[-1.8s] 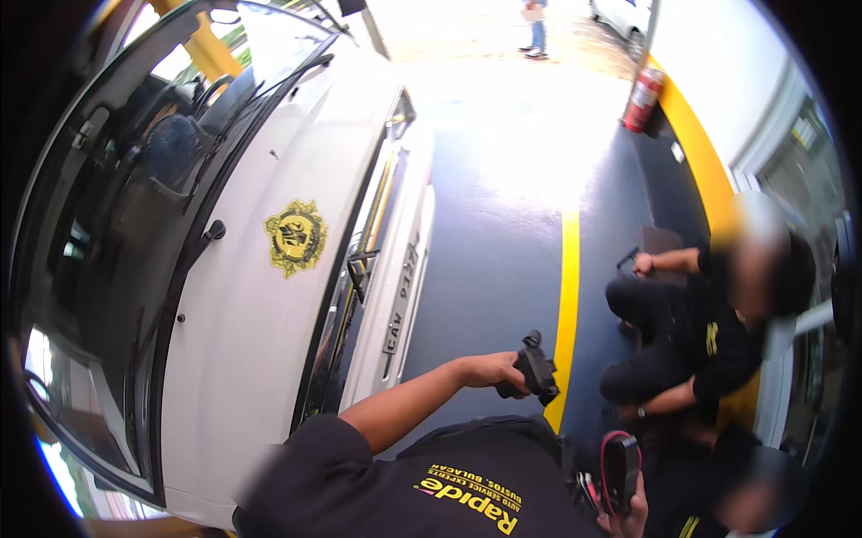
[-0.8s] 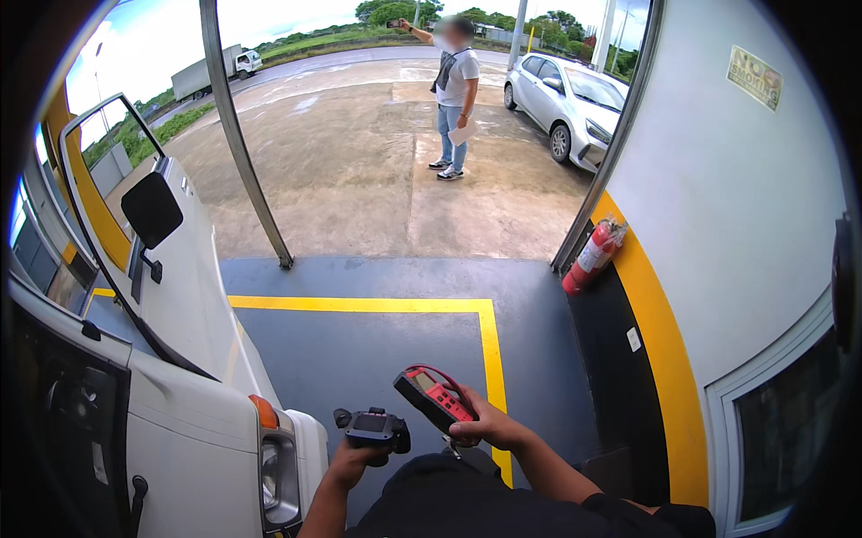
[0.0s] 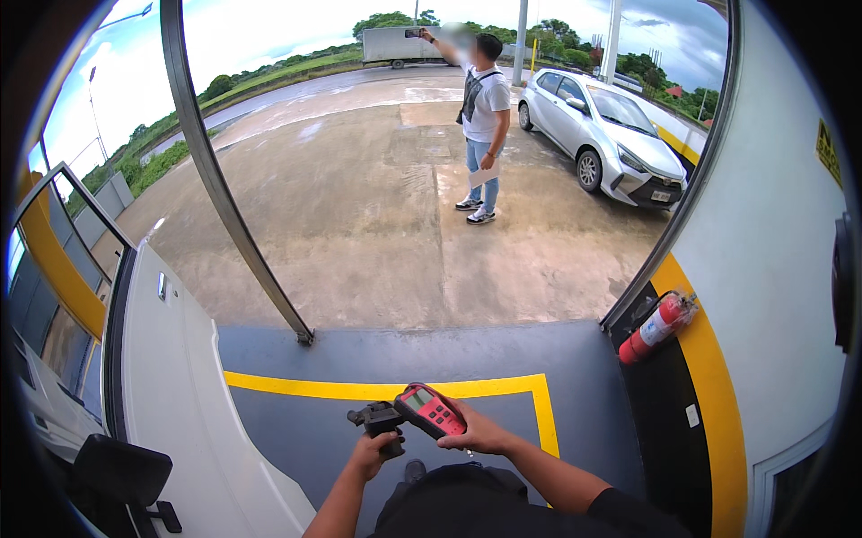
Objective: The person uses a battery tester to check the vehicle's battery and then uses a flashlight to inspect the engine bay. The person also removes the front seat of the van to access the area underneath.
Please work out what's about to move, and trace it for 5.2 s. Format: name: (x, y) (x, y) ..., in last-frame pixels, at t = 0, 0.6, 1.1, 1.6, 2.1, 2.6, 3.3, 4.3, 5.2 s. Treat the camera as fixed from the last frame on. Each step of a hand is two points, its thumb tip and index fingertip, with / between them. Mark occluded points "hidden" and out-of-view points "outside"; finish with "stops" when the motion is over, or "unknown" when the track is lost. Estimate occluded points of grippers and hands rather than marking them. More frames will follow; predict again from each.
red and black battery tester with clamp leads: (431, 413) (416, 443) (429, 489) (424, 496) (421, 498) (425, 494) (372, 371) (408, 288) (237, 303)
black headlamp flashlight with strap: (379, 421) (387, 443) (451, 487) (445, 494) (440, 501) (401, 496) hidden (413, 290) (334, 358)
left hand: (392, 433)/(393, 423) (392, 438)/(422, 426) (395, 471)/(438, 463) (391, 477)/(431, 468) (390, 482)/(428, 471) (397, 492)/(429, 475) (351, 346)/(363, 352) (409, 294)/(408, 293) (330, 362)/(343, 353)
right hand: (438, 444)/(441, 400) (406, 482)/(443, 430) (428, 524)/(457, 478) (426, 528)/(452, 484) (421, 528)/(447, 485) (415, 526)/(449, 478) (363, 397)/(371, 369) (382, 278)/(414, 288) (238, 305)/(244, 307)

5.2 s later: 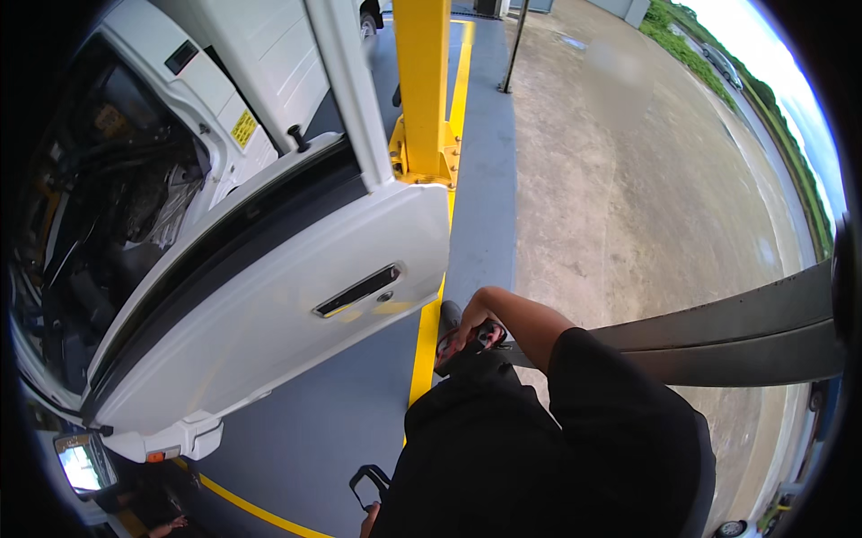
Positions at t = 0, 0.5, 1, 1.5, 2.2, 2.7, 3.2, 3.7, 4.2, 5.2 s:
red and black battery tester with clamp leads: (470, 343) (535, 287) (527, 205) (390, 134) (181, 197) (175, 199) (182, 197) (178, 254) (147, 294) (184, 204)
black headlamp flashlight with strap: (370, 490) (379, 406) (432, 351) (476, 302) (378, 288) (154, 248) (157, 233) stops
left hand: (359, 491)/(378, 496) (375, 415)/(380, 433) (423, 384)/(421, 403) (482, 294)/(477, 314) (361, 277)/(375, 292) (154, 242)/(150, 251) (158, 232)/(151, 237) (141, 247)/(155, 237) (125, 282)/(132, 275) (177, 181)/(166, 171)
right hand: (460, 354)/(466, 354) (531, 281)/(537, 284) (529, 199)/(524, 202) (387, 125)/(385, 129) (166, 181)/(168, 186) (157, 201)/(163, 205) (157, 193)/(162, 200) (162, 182)/(167, 184) (234, 165)/(240, 165) (177, 166)/(177, 175)

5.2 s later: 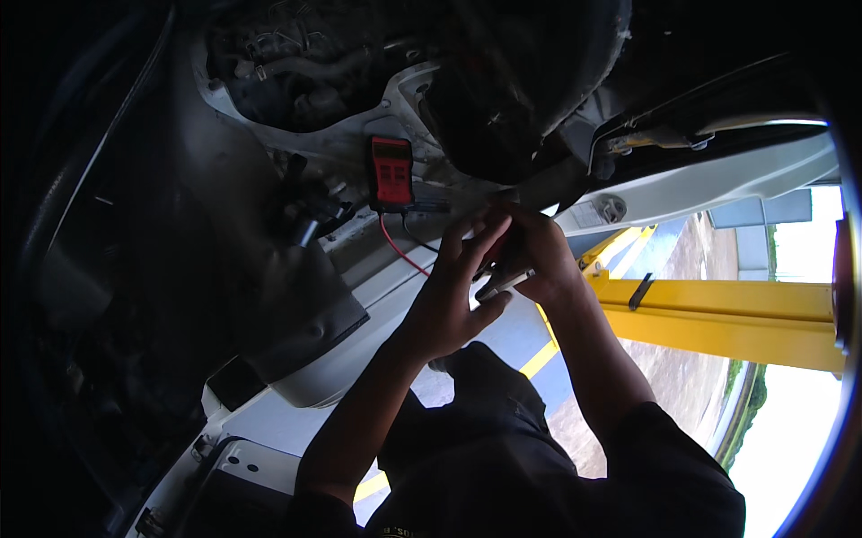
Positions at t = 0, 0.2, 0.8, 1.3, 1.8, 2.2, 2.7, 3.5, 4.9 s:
left hand: (509, 291)/(511, 223) (462, 240)/(456, 208) (449, 167)/(449, 157) (442, 169)/(467, 160) (492, 163)/(488, 176) (449, 166)/(453, 129) (440, 122)/(439, 112) (428, 127)/(415, 105) (440, 76)/(437, 72)
right hand: (510, 203)/(483, 205) (486, 202)/(458, 216) (478, 215)/(461, 194) (454, 169)/(447, 146) (480, 177)/(484, 161) (548, 157)/(545, 149) (554, 149)/(552, 140) (459, 115)/(449, 99) (459, 74)/(450, 72)

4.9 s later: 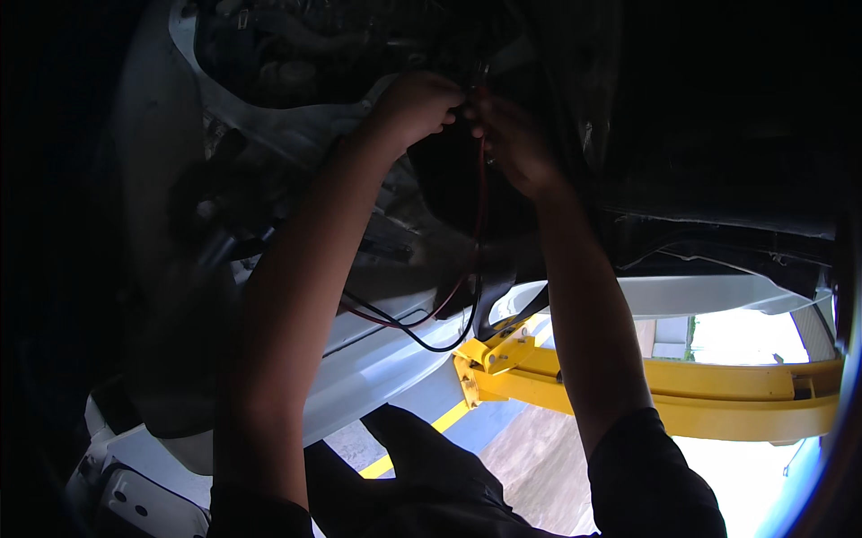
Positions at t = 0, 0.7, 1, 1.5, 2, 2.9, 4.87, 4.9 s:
red and black battery tester with clamp leads: (350, 191) (350, 191) (350, 191) (350, 191) (355, 186) (364, 177) (371, 216) (373, 215)
left hand: (466, 97)/(459, 93) (504, 88)/(507, 65) (495, 46)/(493, 49) (502, 62)/(502, 58) (507, 72)/(506, 64) (377, 219)/(337, 153) (247, 308)/(242, 278) (248, 308)/(244, 279)
right hand: (489, 103)/(474, 98) (514, 125)/(523, 117) (498, 115)/(500, 101) (490, 87)/(494, 78) (499, 97)/(497, 85) (390, 130)/(405, 117) (365, 235)/(374, 192) (366, 234)/(376, 191)

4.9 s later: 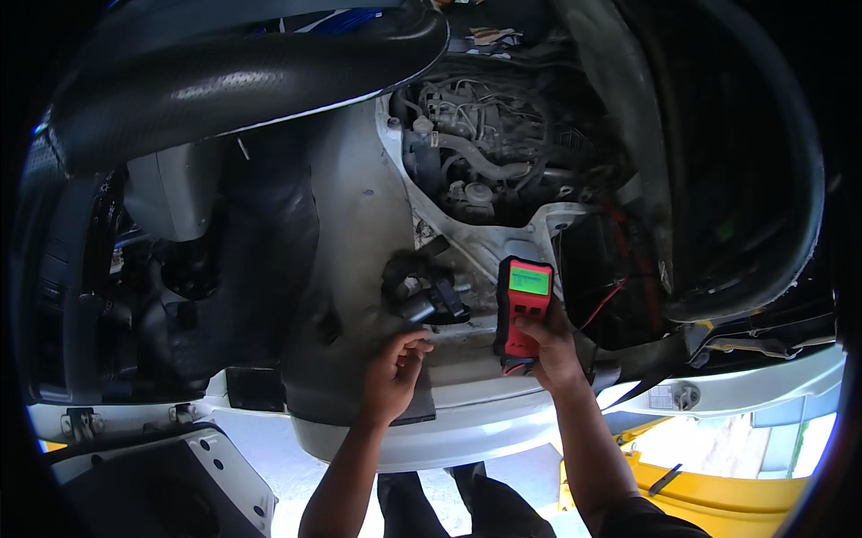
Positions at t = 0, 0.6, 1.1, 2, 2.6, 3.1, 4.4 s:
right hand: (519, 320)/(528, 291) (532, 308)/(537, 282) (526, 316)/(520, 291) (512, 328)/(528, 287) (504, 333)/(522, 293) (504, 334)/(523, 292) (506, 326)/(518, 288)

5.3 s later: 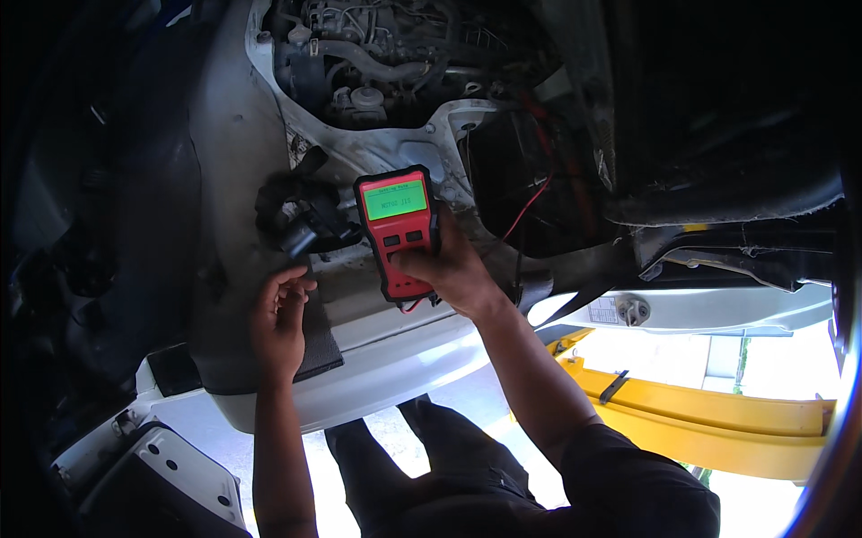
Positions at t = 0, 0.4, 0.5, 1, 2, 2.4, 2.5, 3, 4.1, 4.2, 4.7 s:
red and black battery tester with clamp leads: (401, 233) (405, 227) (405, 225) (395, 227) (397, 215) (397, 215) (397, 215) (397, 215) (397, 215) (397, 215) hidden
black headlamp flashlight with strap: (306, 215) (306, 215) (306, 215) (299, 219) (370, 274) (413, 231) (415, 205) (462, 109) (468, 125) (459, 123) (400, 101)
left hand: (298, 286)/(302, 271) (299, 290)/(304, 273) (299, 285)/(305, 272) (312, 254)/(289, 211) (356, 321)/(337, 267) (392, 280)/(386, 209) (392, 248)/(379, 175) (284, 169)/(279, 135) (266, 189)/(254, 161) (263, 193)/(252, 167) (257, 211)/(248, 189)
right hand: (397, 260)/(407, 221) (400, 244)/(410, 207) (398, 236)/(412, 202) (395, 235)/(413, 209) (366, 301)/(386, 199) (424, 256)/(429, 180) (442, 219)/(450, 156) (460, 89)/(481, 54) (483, 111)/(507, 106) (473, 111)/(495, 107) (414, 78)/(426, 94)

